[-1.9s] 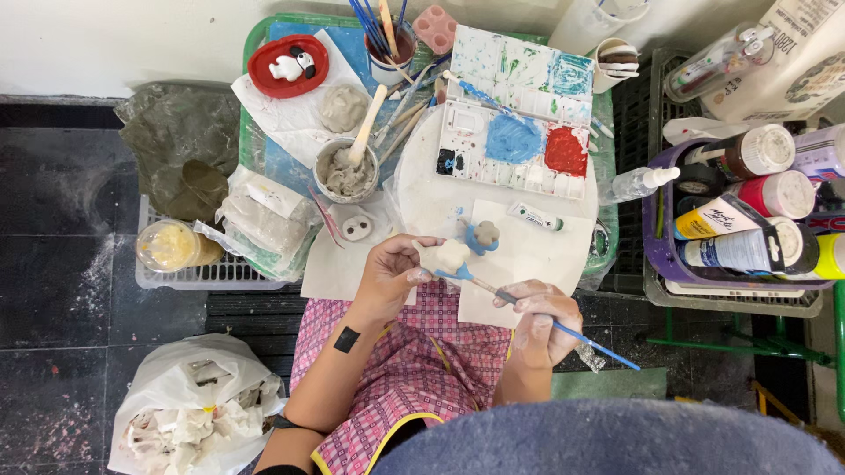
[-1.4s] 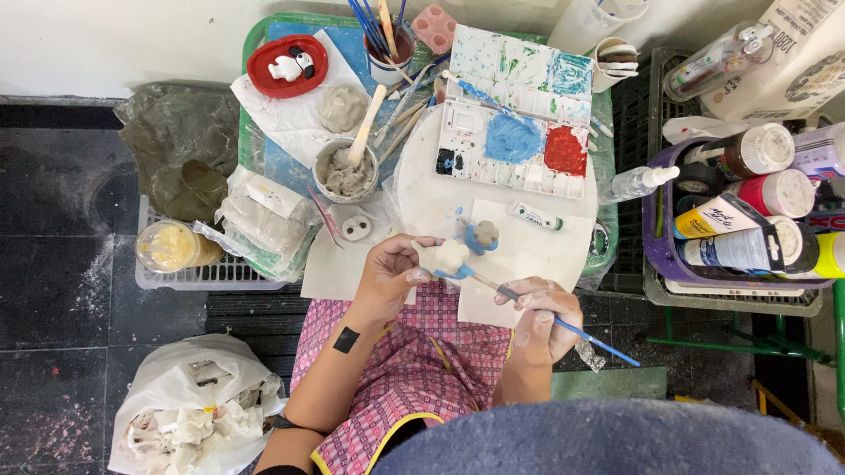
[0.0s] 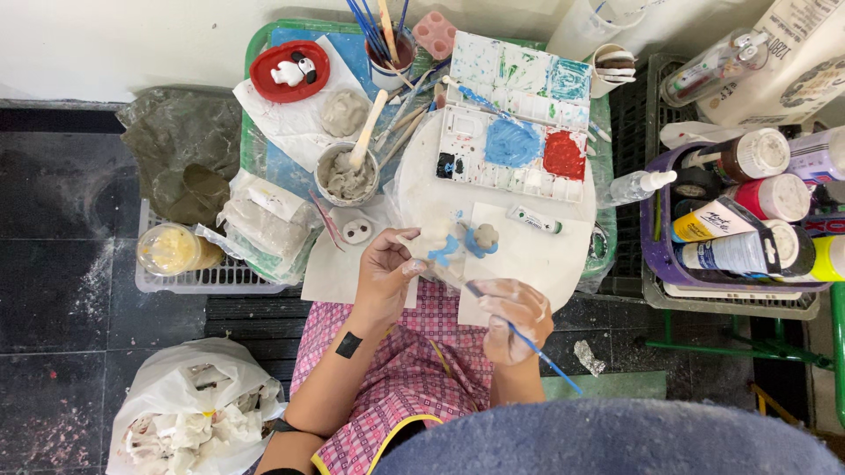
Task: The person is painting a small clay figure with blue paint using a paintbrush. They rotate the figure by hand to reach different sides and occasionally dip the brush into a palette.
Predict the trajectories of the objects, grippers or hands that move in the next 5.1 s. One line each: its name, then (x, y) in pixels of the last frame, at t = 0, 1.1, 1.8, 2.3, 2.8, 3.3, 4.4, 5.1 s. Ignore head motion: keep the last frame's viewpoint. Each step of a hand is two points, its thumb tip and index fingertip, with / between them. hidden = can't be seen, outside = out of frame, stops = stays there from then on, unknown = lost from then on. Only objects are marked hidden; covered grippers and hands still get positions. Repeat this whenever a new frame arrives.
long blue-handled paintbrush: (508, 326) (519, 300) (501, 320) (525, 300) (546, 296) (520, 301) (504, 312) (513, 304)
left hand: (421, 265)/(407, 247) (413, 247)/(418, 230) (411, 249)/(420, 229) (422, 260)/(414, 237) (423, 262)/(406, 248) stops
right hand: (496, 309)/(487, 299) (503, 290)/(492, 280) (488, 305)/(485, 290) (522, 294)/(511, 280) (539, 282)/(528, 273) (505, 287)/(495, 277) (488, 293)/(485, 285) (499, 289)/(491, 275)

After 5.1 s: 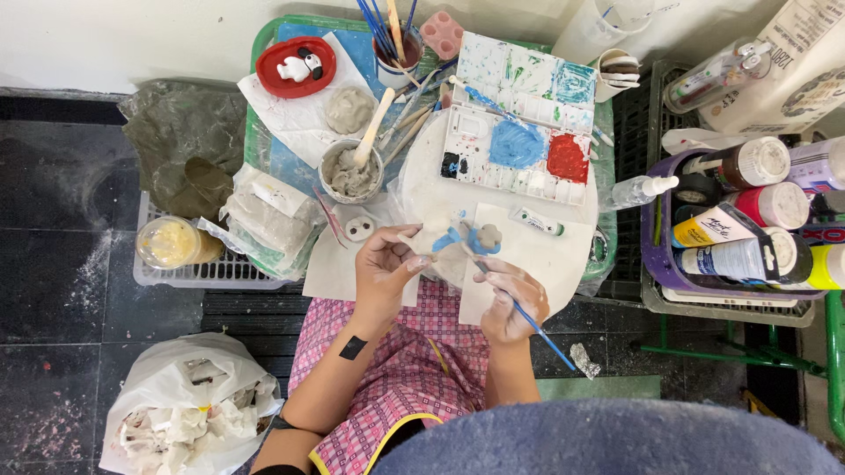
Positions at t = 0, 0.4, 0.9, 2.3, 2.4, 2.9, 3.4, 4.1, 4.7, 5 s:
long blue-handled paintbrush: (515, 303) (517, 312) (516, 310) (509, 309) (507, 306) (511, 301) (530, 297) (528, 282) stops
right hand: (502, 288)/(493, 274) (506, 299)/(498, 285) (504, 298)/(493, 284) (493, 297)/(486, 284) (492, 293)/(485, 282) (503, 296)/(490, 284) (524, 294)/(516, 281) (515, 275)/(509, 268) stops

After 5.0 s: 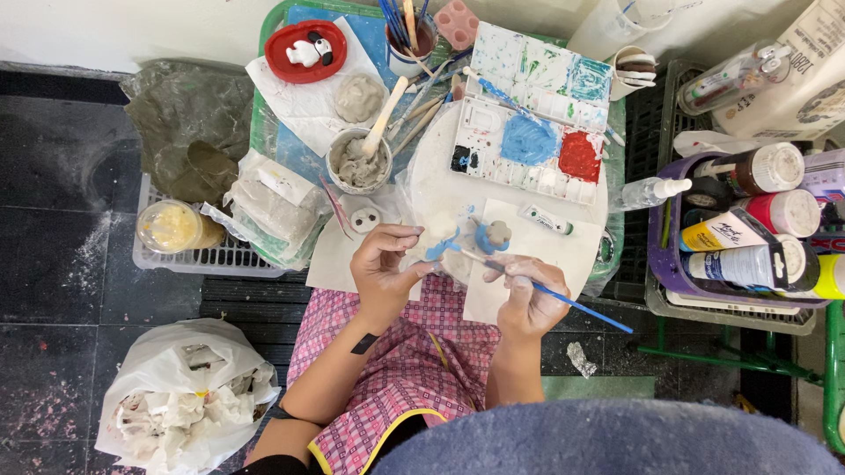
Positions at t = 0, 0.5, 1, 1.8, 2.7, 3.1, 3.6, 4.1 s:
small clay figure with blue body and pale head: (437, 241) (435, 240) (436, 239) (428, 238) (404, 206) (403, 206) (420, 218) (418, 217)
long blue-handled paintbrush: (536, 286) (527, 289) (523, 295) (581, 298) (576, 183) (592, 246) (501, 291) (510, 285)
left hand: (432, 268)/(410, 244) (432, 263)/(406, 243) (436, 263)/(411, 244) (429, 260)/(404, 240) (378, 221)/(403, 213) (380, 221)/(415, 213) (398, 233)/(421, 219) (393, 231)/(419, 222)
right hand: (521, 275)/(513, 268) (503, 274)/(497, 268) (501, 275)/(502, 271) (563, 278)/(563, 261) (559, 171)/(553, 163) (574, 231)/(585, 228) (486, 277)/(490, 273) (492, 275)/(488, 265)

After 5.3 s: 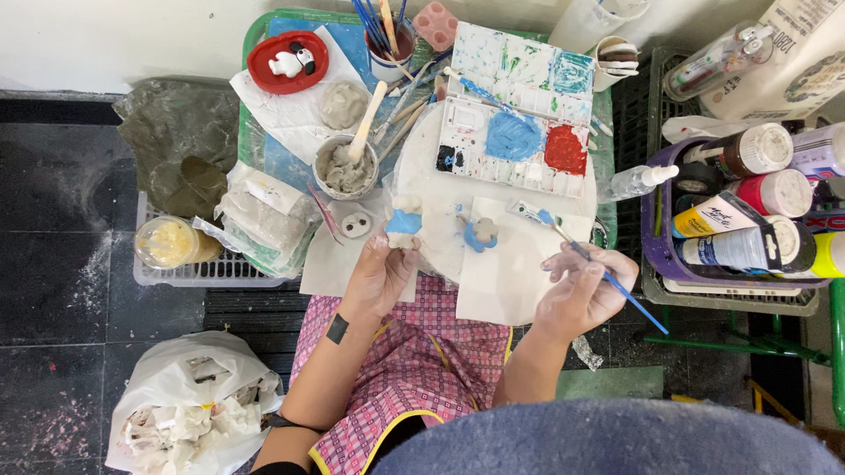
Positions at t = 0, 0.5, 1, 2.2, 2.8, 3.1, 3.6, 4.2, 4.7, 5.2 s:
small clay figure with blue body and pale head: (404, 222) (405, 218) (407, 219) (429, 233) (426, 233) stops
long blue-handled paintbrush: (603, 273) (609, 280) (585, 275) (527, 293) (513, 287) (515, 282) (505, 284) (504, 286) (512, 282) (507, 295)
left hand: (383, 235)/(403, 219) (398, 243)/(387, 227) (402, 244)/(385, 227) (413, 249)/(416, 236) (414, 255)/(405, 242) (414, 255)/(400, 243) (411, 252)/(402, 241) stops
right hand: (600, 267)/(604, 255) (599, 262)/(604, 264) (567, 259)/(578, 258) (497, 274)/(512, 268) (476, 270)/(489, 263) (477, 264)/(489, 262) (470, 270)/(481, 263) (470, 271)/(482, 264) (479, 266)/(489, 262) (471, 275)/(486, 270)

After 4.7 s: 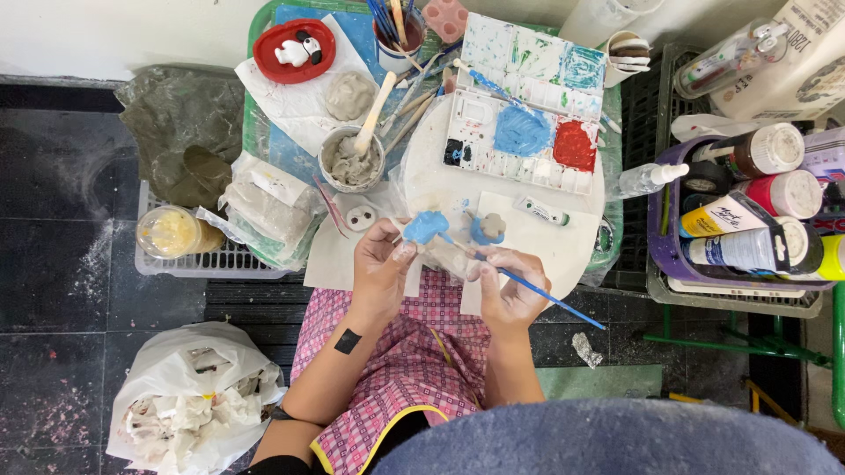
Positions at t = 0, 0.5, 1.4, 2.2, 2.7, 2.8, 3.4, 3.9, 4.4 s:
long blue-handled paintbrush: (518, 280) (512, 294) (501, 299) (521, 290) (522, 283) (519, 285) (524, 283) (528, 274) (526, 283)
left hand: (412, 246)/(404, 234) (410, 244)/(404, 233) (412, 246)/(406, 233) (405, 242)/(406, 232) (400, 239)/(423, 217) (401, 241)/(426, 218) (406, 240)/(422, 223) stops
right hand: (484, 264)/(495, 260) (476, 272)/(491, 268) (466, 272)/(472, 275) (488, 266)/(491, 265) (490, 267)/(504, 260) (480, 273)/(490, 265) (483, 270)/(491, 262) (492, 258)/(503, 251) (488, 264)/(491, 264)

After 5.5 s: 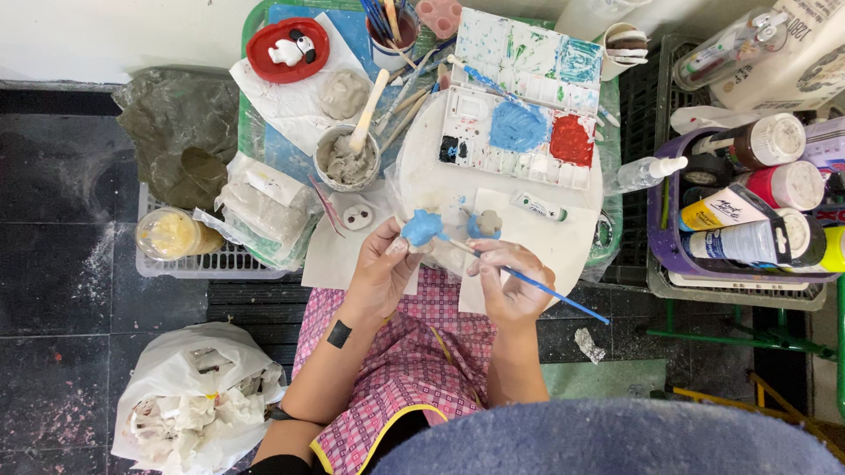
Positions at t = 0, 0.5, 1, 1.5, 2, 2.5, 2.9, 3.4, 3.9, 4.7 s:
small clay figure with blue body and pale head: (421, 228) (423, 228) (428, 232) (429, 235) (427, 239) (423, 236) (421, 234) (420, 232) (422, 230) (430, 243)
long blue-handled paintbrush: (520, 277) (533, 278) (541, 270) (534, 286) (539, 293) (541, 294) (527, 291) (521, 296) (508, 277) (479, 256)
left hand: (404, 241)/(411, 228) (410, 249)/(403, 234) (420, 254)/(403, 234) (417, 259)/(403, 233) (418, 259)/(404, 233) (415, 259)/(400, 231) (412, 258)/(398, 231) (415, 257)/(396, 230) (413, 253)/(398, 232) (414, 268)/(412, 240)
right hand: (484, 263)/(490, 258) (498, 260)/(504, 256) (499, 252)/(506, 249) (495, 265)/(500, 261) (497, 270)/(501, 268) (497, 271)/(501, 268) (487, 268)/(489, 265) (481, 272)/(480, 272) (474, 257)/(486, 243) (418, 268)/(465, 226)

